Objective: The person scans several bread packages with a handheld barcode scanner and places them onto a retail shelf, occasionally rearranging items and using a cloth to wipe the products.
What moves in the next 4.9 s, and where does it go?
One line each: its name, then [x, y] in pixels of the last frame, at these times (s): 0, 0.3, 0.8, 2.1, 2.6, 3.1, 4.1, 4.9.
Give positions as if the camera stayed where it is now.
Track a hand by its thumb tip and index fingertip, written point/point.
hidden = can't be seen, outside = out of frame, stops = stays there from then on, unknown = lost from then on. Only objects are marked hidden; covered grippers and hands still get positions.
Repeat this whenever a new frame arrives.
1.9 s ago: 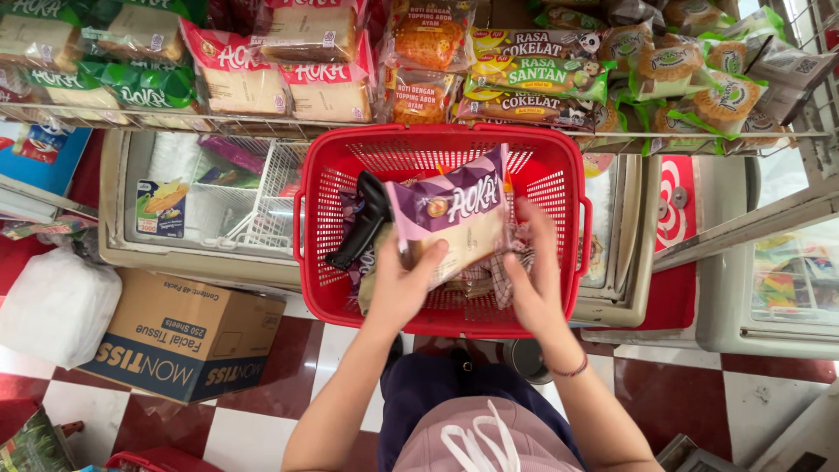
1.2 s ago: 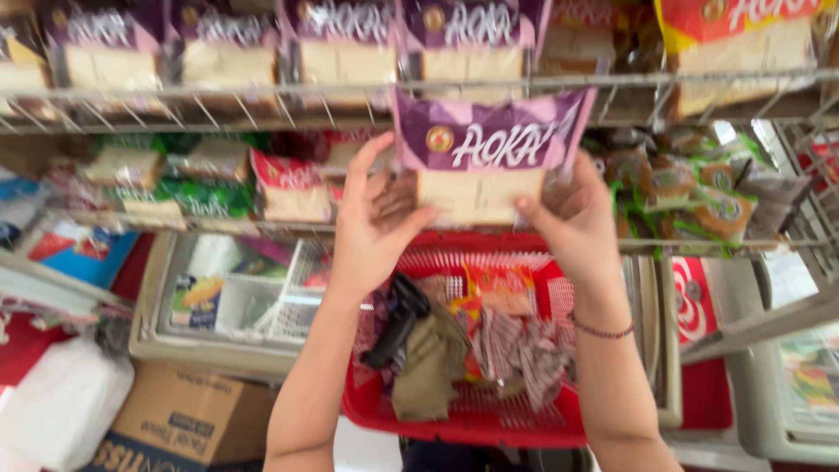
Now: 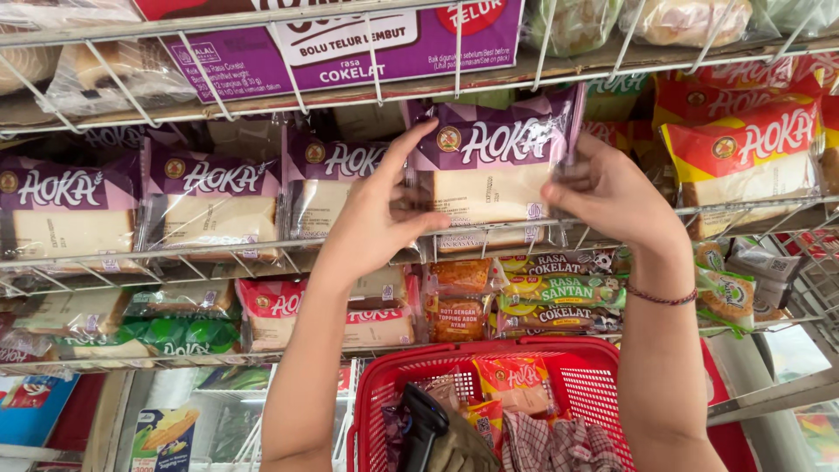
red and yellow Aoka bread pack: [516, 387] [516, 387] [516, 387] [516, 387] [512, 357] [525, 353] [530, 382] [615, 414]
olive green cloth: [461, 446] [461, 446] [461, 446] [461, 446] [461, 446] [461, 446] hidden [469, 420]
left hand: [449, 220]/[435, 120] [454, 212]/[444, 127] [449, 223]/[438, 142] [443, 282]/[438, 273] [494, 351]/[480, 360] [508, 366]/[498, 354] [461, 401]/[473, 383] [456, 460]/[449, 413]
right hand: [542, 193]/[544, 145] [539, 185]/[546, 145] [530, 201]/[543, 154] [628, 256]/[680, 224] [560, 349]/[563, 339] [564, 348]/[562, 331] [649, 385]/[598, 373] [665, 410]/[643, 388]

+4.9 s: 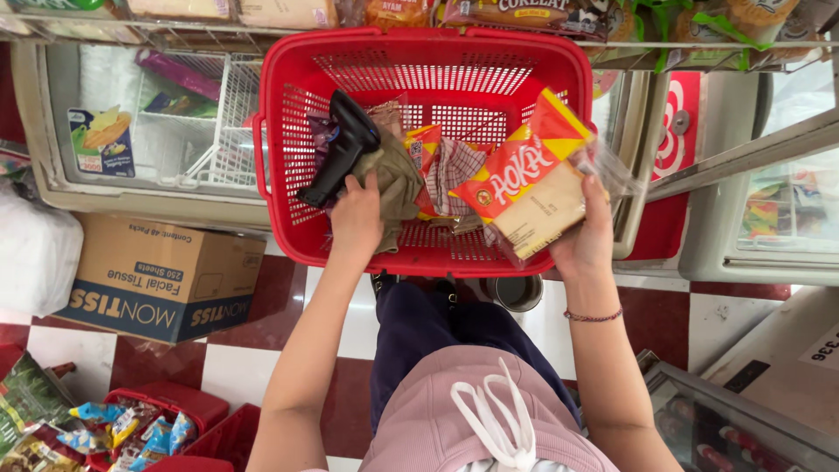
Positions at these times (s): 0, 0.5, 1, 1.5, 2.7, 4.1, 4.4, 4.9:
red and yellow Aoka bread pack: [537, 181] [499, 182] [443, 194] hidden [360, 208] [494, 199] [595, 192] [636, 179]
olive green cloth: [391, 184] [364, 149] [358, 183] [310, 214] [174, 323] [317, 219] [349, 191] [352, 187]
red and white checked cloth: [456, 173] [456, 173] [456, 173] [456, 173] [456, 173] [456, 173] [456, 173] [511, 179]
left hand: [372, 219]/[369, 175] [372, 190]/[335, 135] [390, 198]/[367, 162] [396, 265]/[386, 204] [286, 317]/[295, 292] [370, 252]/[381, 234] [412, 225]/[410, 191] [491, 208]/[493, 151]
right hand: [593, 178]/[580, 157] [550, 173]/[545, 154] [501, 188]/[458, 166] [429, 179]/[392, 161] [416, 200]/[408, 175] [593, 210]/[559, 159] [670, 203]/[655, 152] [705, 178]/[682, 144]

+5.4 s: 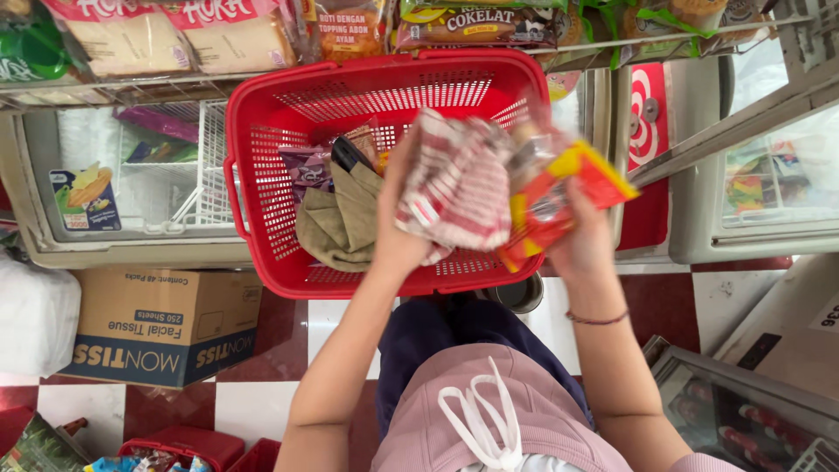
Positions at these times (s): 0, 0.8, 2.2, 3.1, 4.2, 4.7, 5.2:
red and yellow Aoka bread pack: [557, 190] [502, 184] [471, 170] [442, 165] [485, 193] [425, 215] [481, 154]
red and white checked cloth: [455, 184] [459, 242] [424, 276] [468, 245] [452, 238] stops
left hand: [466, 206]/[428, 141] [471, 241]/[453, 214] [453, 287]/[453, 251] [490, 268]/[503, 255] [445, 185]/[451, 144] [339, 177]/[396, 154] [350, 191]/[333, 171]
right hand: [573, 178]/[561, 155] [519, 194]/[473, 186] [538, 167]/[484, 147] [531, 184]/[482, 197] [474, 259]/[480, 194] [470, 229]/[463, 183] [501, 188]/[505, 162]

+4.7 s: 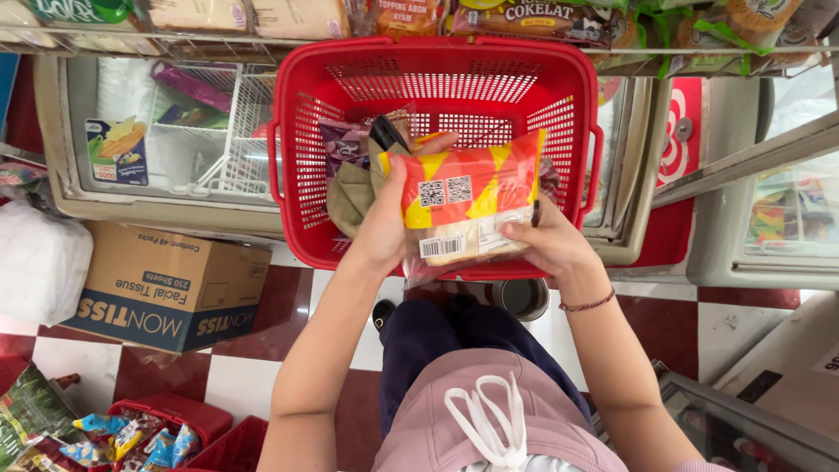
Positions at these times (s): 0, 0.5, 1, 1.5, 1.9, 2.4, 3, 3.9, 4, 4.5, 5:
red and yellow Aoka bread pack: [465, 203] [524, 152] [519, 149] [518, 159] [521, 156] [512, 166] [494, 180] [542, 211] [602, 166] outside outside
black handheld barcode scanner: [385, 135] [385, 135] [391, 144] [328, 102] [430, 243] [368, 141] [359, 185] stops
left hand: [392, 153]/[448, 139] [384, 174]/[371, 152] [390, 182]/[373, 151] [354, 144]/[348, 131] [453, 277]/[442, 256] [383, 174]/[352, 137] [440, 188]/[414, 116] [497, 198]/[475, 57] [539, 214]/[513, 29] outside outside
right hand: [507, 223]/[502, 178] [540, 187]/[546, 163] [535, 183]/[540, 160] [529, 194]/[534, 168] [531, 193]/[535, 168] [555, 192]/[563, 159] [560, 191]/[513, 186] [573, 226]/[578, 187] [615, 189]/[628, 149] [782, 17]/outside outside

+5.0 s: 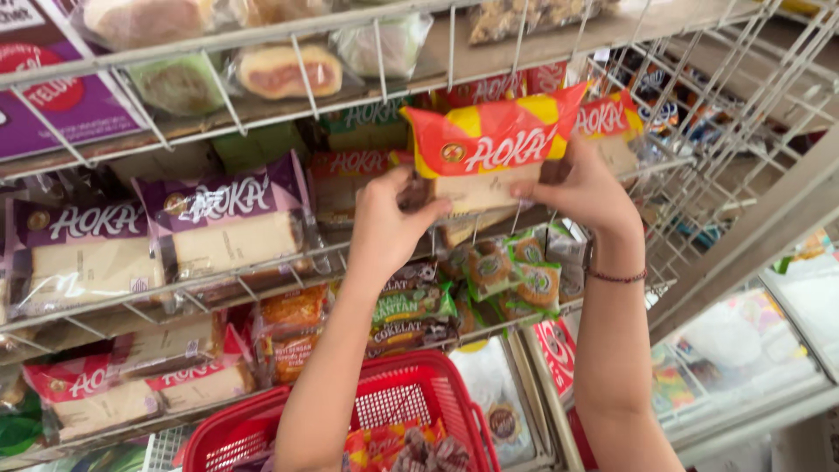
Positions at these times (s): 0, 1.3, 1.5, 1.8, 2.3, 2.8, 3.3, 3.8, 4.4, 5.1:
red and yellow Aoka bread pack: [383, 448] [383, 448] [383, 448] [383, 448] [383, 448] [383, 448] [383, 448] [383, 448] [404, 440] [388, 398]
left hand: [448, 206]/[434, 175] [461, 178]/[434, 100] [463, 182]/[435, 100] [459, 196]/[438, 111] [467, 188]/[445, 117] [461, 174]/[415, 102] [394, 326]/[387, 301] [384, 422]/[374, 402] [370, 408]/[372, 403] [358, 451]/[342, 403]
right hand: [516, 185]/[532, 128] [521, 147]/[547, 90] [520, 145]/[558, 76] [516, 158]/[543, 93] [521, 162]/[545, 95] [520, 138]/[544, 97] unknown

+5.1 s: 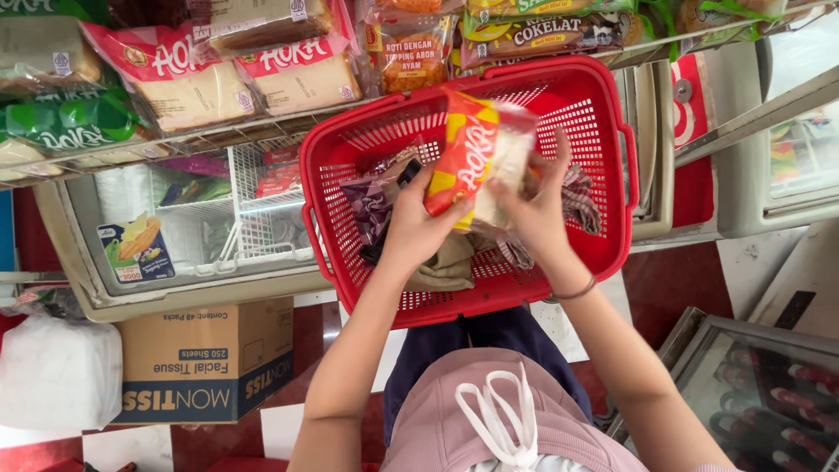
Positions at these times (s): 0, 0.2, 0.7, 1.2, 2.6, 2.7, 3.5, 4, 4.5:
red and yellow Aoka bread pack: [482, 160] [461, 159] [511, 156] [546, 153] outside outside outside outside outside
black handheld barcode scanner: [396, 199] [396, 199] [410, 196] [417, 210] [532, 187] [532, 187] hidden hidden hidden
left hand: [475, 205]/[456, 153] [463, 196]/[452, 162] [419, 223]/[395, 198] [429, 239]/[417, 236] outside/[752, 7] outside outside outside outside
right hand: [498, 181]/[539, 137] [457, 251]/[478, 173] [525, 184]/[541, 156] [558, 182]/[575, 153] outside outside outside outside outside

